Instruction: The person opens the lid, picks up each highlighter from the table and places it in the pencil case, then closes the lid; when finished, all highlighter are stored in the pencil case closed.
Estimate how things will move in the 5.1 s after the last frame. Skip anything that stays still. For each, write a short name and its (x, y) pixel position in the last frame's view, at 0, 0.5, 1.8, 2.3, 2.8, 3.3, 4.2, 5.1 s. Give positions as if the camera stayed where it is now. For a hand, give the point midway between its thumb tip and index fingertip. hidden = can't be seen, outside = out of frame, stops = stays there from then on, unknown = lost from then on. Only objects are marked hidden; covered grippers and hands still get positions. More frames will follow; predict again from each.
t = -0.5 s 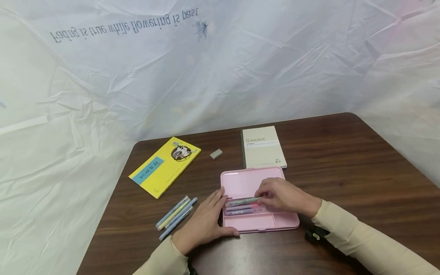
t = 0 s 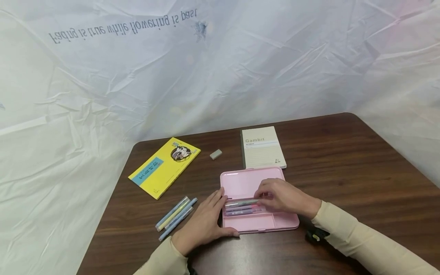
right hand: (258, 204) (265, 204) (286, 211) stops

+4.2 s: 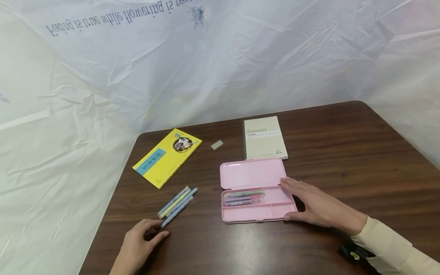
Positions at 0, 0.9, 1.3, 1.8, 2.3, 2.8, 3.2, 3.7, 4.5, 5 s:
blue highlighter: (177, 212) (179, 211) (178, 212) (178, 211) (196, 198) (234, 200) (244, 199) stops
left hand: (165, 230) (166, 229) (165, 228) (164, 226) (181, 212) (219, 207) (230, 205) stops

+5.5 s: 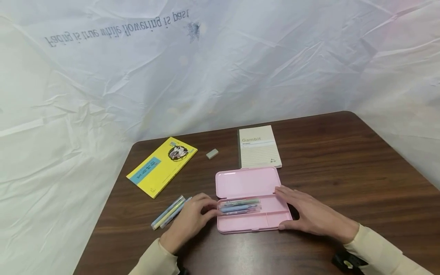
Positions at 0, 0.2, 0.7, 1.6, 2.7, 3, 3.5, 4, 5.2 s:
blue highlighter: (176, 212) (176, 212) (176, 212) (178, 211) (179, 211) (178, 212) (178, 211) (199, 205) (246, 218)
left hand: (221, 212) (208, 210) (171, 218) (166, 227) (168, 227) (167, 227) (165, 224) (184, 217) (230, 224)

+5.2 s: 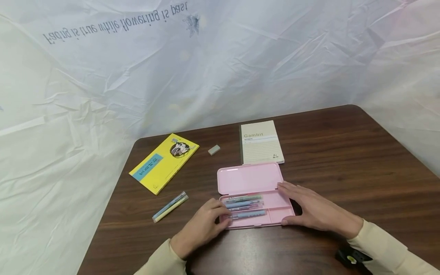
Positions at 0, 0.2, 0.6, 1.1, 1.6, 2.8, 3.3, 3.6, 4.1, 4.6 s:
left hand: (232, 221) (233, 221) (234, 221) (234, 221) (234, 221) (195, 210) (171, 213) (165, 218) stops

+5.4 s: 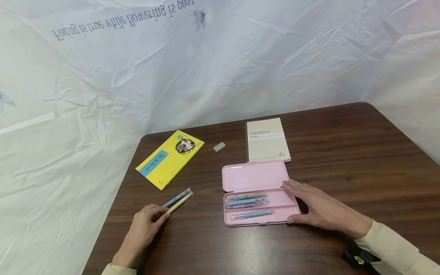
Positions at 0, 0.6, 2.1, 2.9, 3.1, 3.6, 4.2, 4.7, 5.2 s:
yellow highlighter: (177, 205) (182, 202) (250, 215) (248, 218) stops
left hand: (168, 215) (172, 213) (235, 221) (235, 222) (236, 222) (236, 222) (229, 217) (192, 202) (170, 200)

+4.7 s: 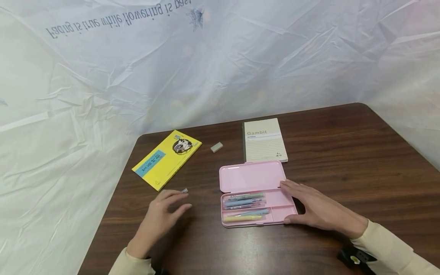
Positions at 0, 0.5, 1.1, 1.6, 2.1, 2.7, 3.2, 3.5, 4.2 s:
blue highlighter: (183, 192) (183, 192) (170, 199) (170, 199) (169, 199) (170, 198) (170, 197) (168, 198) (204, 191)
left hand: (189, 203) (166, 201) (163, 205) (163, 207) (163, 209) (163, 208) (163, 207) (162, 206) (193, 200)

